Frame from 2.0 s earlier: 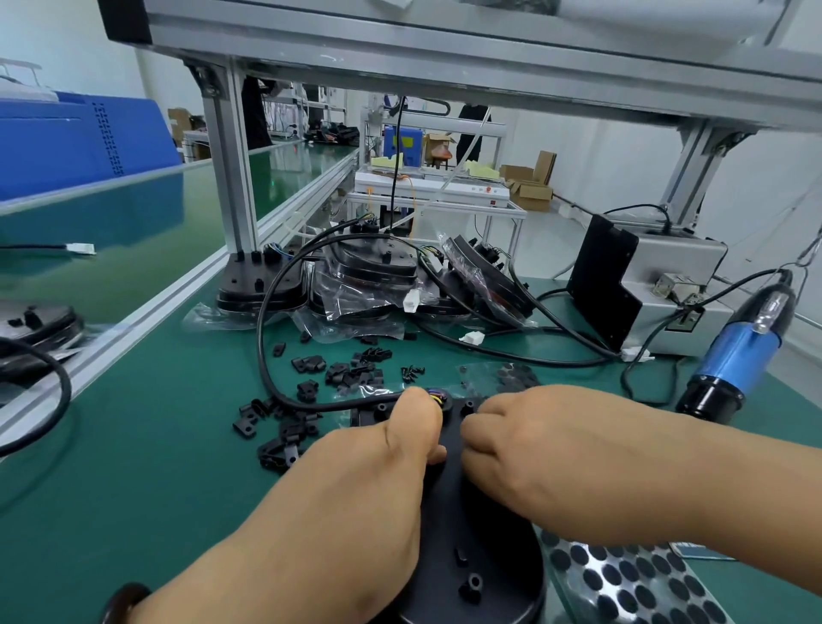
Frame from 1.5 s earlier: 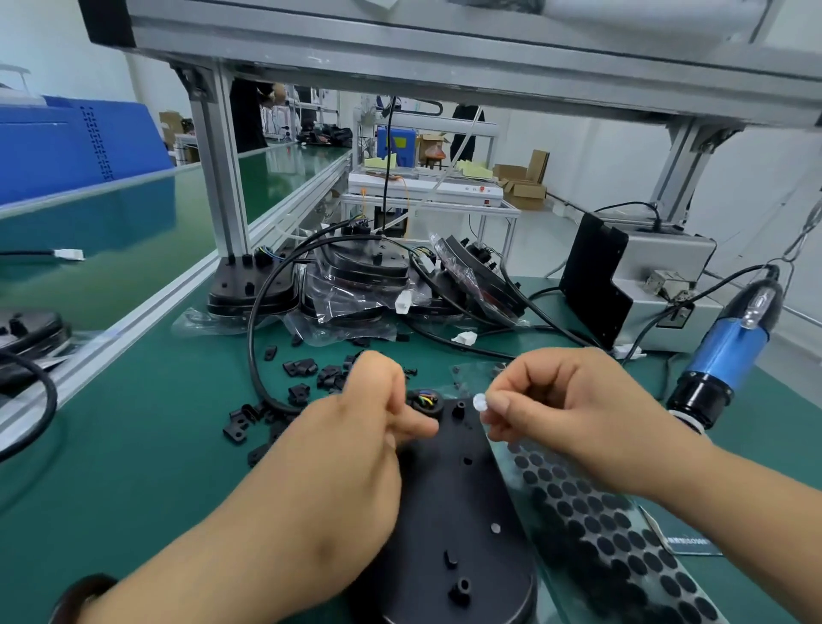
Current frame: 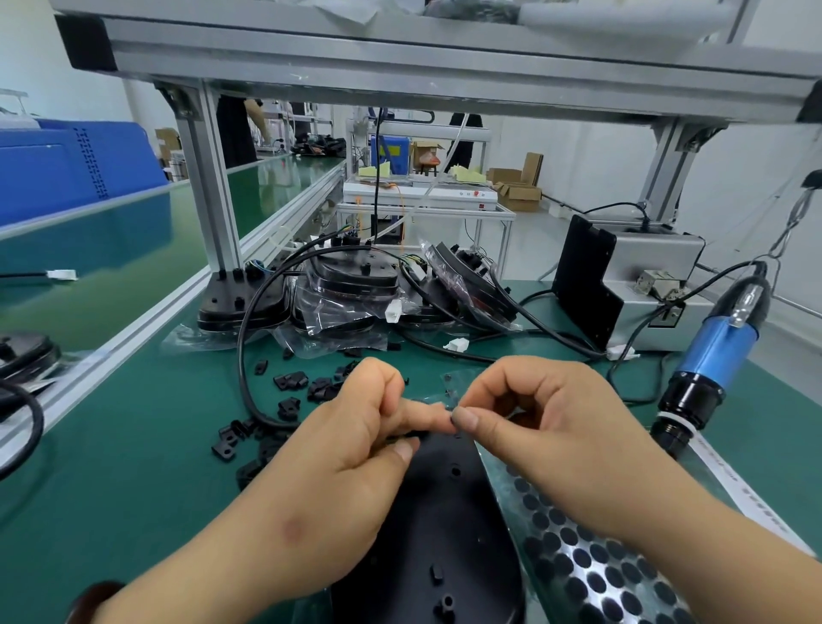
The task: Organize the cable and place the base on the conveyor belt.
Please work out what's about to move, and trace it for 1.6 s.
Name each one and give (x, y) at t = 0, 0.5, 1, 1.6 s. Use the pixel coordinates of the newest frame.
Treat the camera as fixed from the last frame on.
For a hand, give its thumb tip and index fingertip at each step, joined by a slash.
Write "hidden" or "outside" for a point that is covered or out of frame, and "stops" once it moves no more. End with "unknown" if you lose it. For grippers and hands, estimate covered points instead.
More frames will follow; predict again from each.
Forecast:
small round black sticker: (464, 418) (444, 423) stops
left hand: (399, 442)/(384, 427) (437, 435)/(383, 411) (435, 437)/(385, 411) (440, 433)/(378, 405)
right hand: (449, 416)/(460, 431) (460, 399)/(455, 431) (442, 414)/(453, 444) (442, 411)/(455, 445)

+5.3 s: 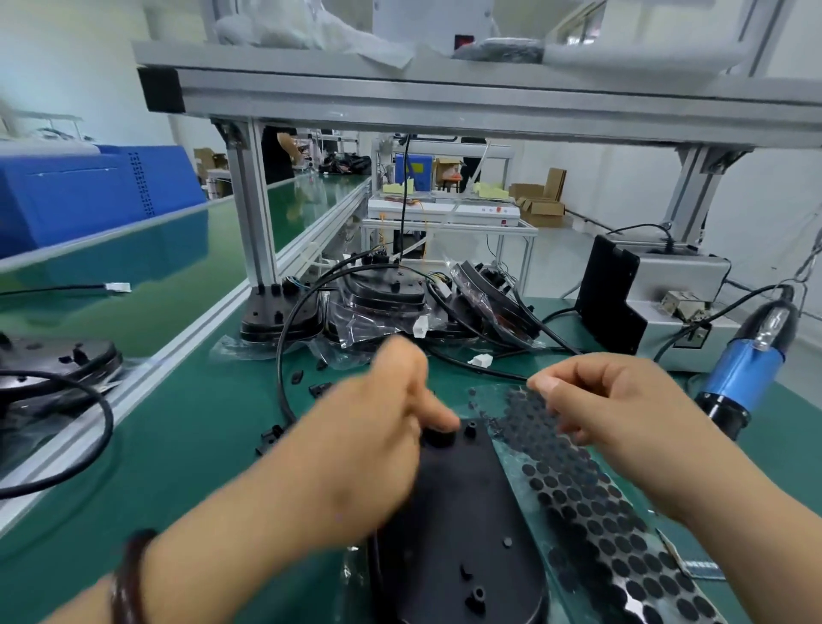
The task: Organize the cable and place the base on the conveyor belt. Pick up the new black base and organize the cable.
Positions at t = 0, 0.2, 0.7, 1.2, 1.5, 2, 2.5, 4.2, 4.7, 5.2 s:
black oval plastic base: (455, 525) (455, 525) (455, 525) (455, 525) (455, 525) (448, 540) (433, 507) outside hidden hidden
black cable with white connector: (281, 347) (281, 347) (263, 328) (522, 259) (619, 510) (442, 572) (432, 566) outside hidden hidden
left hand: (399, 404)/(418, 386) (282, 282)/(277, 262) (322, 234)/(337, 248) (519, 346)/(530, 348) (434, 330)/(485, 276) (363, 468)/(378, 452) (349, 466)/(346, 423) outside (356, 275)/(347, 224) (493, 268)/(494, 295)
right hand: (530, 374)/(524, 387) (547, 361)/(542, 373) (551, 322)/(540, 334) (492, 275)/(492, 335) (577, 363)/(539, 408) (504, 460)/(490, 442) (514, 447)/(499, 418) (61, 257)/(79, 285) (503, 250)/(509, 265) (542, 289)/(536, 316)

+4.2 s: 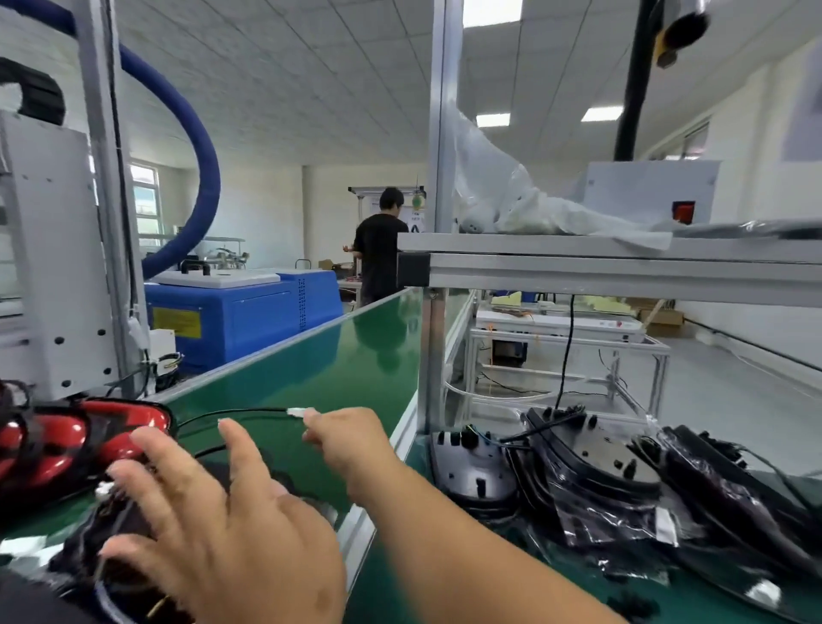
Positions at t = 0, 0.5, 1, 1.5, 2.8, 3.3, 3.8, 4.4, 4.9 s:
black oval plastic base: (738, 495) (738, 495) (764, 510) (774, 463) hidden hidden outside stops
black cable with white connector: hidden hidden hidden outside hidden hidden hidden (732, 318) (711, 323)
left hand: (284, 503)/(237, 432) (643, 484)/(611, 412) (755, 453)/(768, 494) (792, 468)/(791, 471) unknown
right hand: (307, 414)/(307, 437) (804, 449)/(805, 465) outside/(814, 519) outside unknown

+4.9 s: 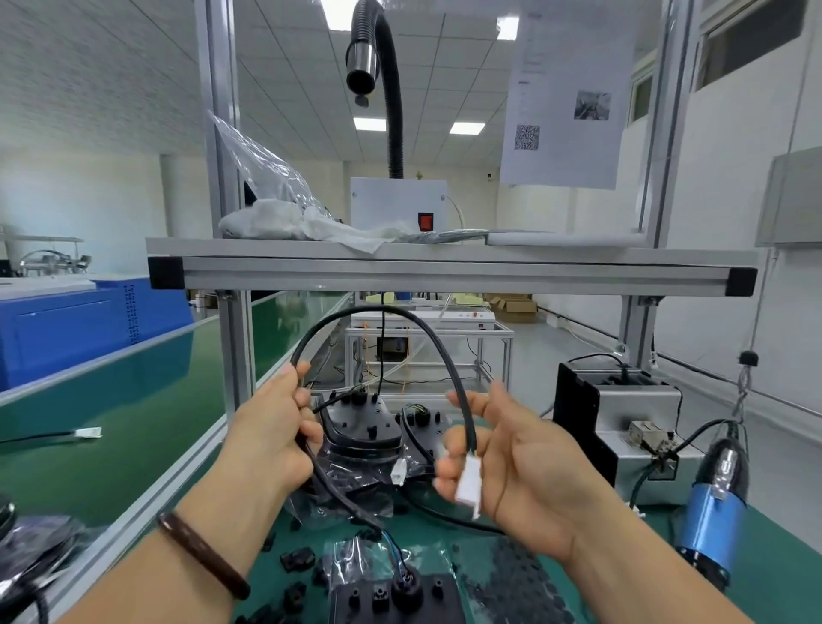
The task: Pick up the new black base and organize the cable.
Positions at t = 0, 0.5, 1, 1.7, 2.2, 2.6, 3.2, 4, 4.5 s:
black cable with white connector: (366, 309) (237, 309) (242, 292) (312, 312) (212, 563) (209, 572) (227, 566) (244, 559) (240, 557)
left hand: (294, 366)/(313, 364) (441, 327)/(445, 307) (414, 296)/(381, 308) (326, 313)/(303, 292) outside/(366, 609) (375, 598)/(372, 610) (404, 554)/(403, 539) (386, 575)/(408, 547) (378, 577)/(389, 573)
right hand: (478, 386)/(438, 402) (427, 334)/(417, 344) (477, 307)/(478, 294) (531, 371)/(540, 367) (414, 541)/(399, 548) (401, 585)/(406, 579) (402, 584)/(403, 586) (404, 583)/(397, 577) (458, 542)/(441, 542)

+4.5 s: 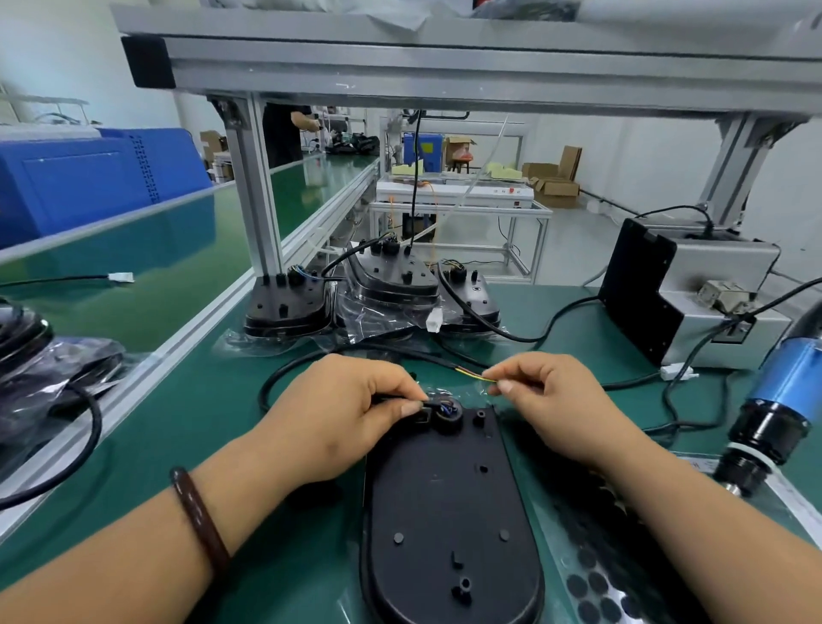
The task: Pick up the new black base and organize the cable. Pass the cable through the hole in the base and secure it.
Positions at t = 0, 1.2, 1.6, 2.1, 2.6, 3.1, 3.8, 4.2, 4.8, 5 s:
small black cable clip: hidden hidden (437, 354) (428, 359) (429, 373) (428, 397) (420, 403) (419, 411) stops
left hand: (416, 405)/(428, 402) (424, 411)/(435, 387) (414, 362)/(431, 338) (421, 351)/(432, 356) (426, 358)/(433, 368) (421, 423)/(424, 411) (413, 404)/(411, 392) (414, 404)/(422, 377) (426, 410)/(433, 401) (422, 409)/(430, 410)
right hand: (498, 383)/(481, 381) (400, 359)/(402, 366) (436, 359)/(441, 379) (434, 367)/(419, 368) (434, 377)/(409, 347) (428, 396)/(422, 389) (415, 392)/(407, 397) (415, 398)/(411, 403) (455, 339)/(453, 357) (639, 223)/(634, 224)

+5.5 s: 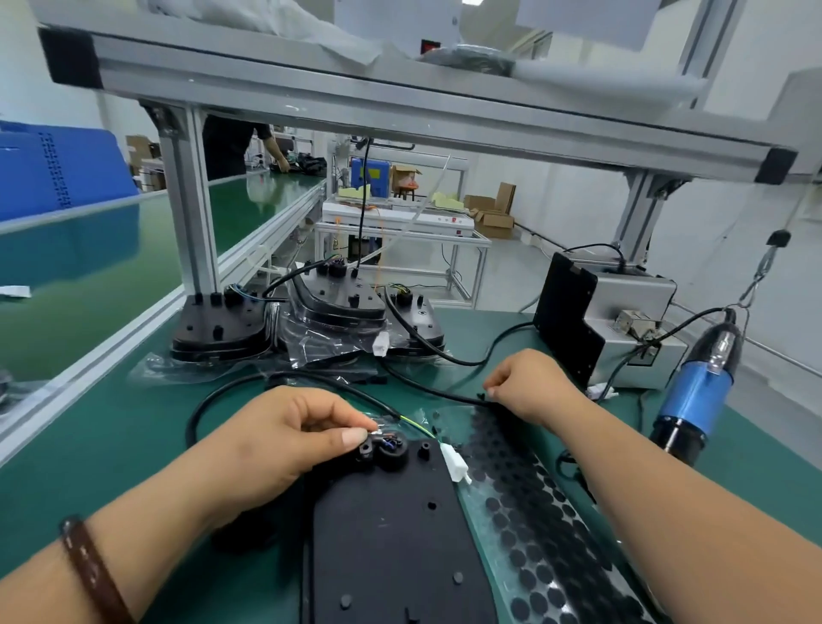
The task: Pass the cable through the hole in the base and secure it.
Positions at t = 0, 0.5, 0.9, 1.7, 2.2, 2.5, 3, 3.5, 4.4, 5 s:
black cable with white connector: (213, 396) (207, 397) (211, 399) (216, 396) (225, 395) (191, 400) (203, 407) (199, 406) (205, 412) (209, 407)
small black cable clip: (367, 444) (368, 442) (365, 434) (357, 437) (351, 451) (353, 442) (356, 436) stops
left hand: (366, 437)/(377, 433) (368, 428)/(382, 426) (366, 424)/(374, 410) (359, 422)/(364, 409) (335, 468)/(364, 446) (334, 432)/(367, 424) (358, 422)/(362, 437) (357, 423)/(365, 430) (356, 430)/(380, 429) (357, 427)/(371, 411)
right hand: (492, 382)/(484, 386) (462, 367)/(467, 377) (360, 426)/(370, 440) (363, 437)/(358, 439) (366, 435)/(362, 445) (367, 437)/(364, 447) (361, 448)/(361, 453) (355, 450)/(366, 442) (361, 442)/(356, 434) (365, 431)/(368, 435)

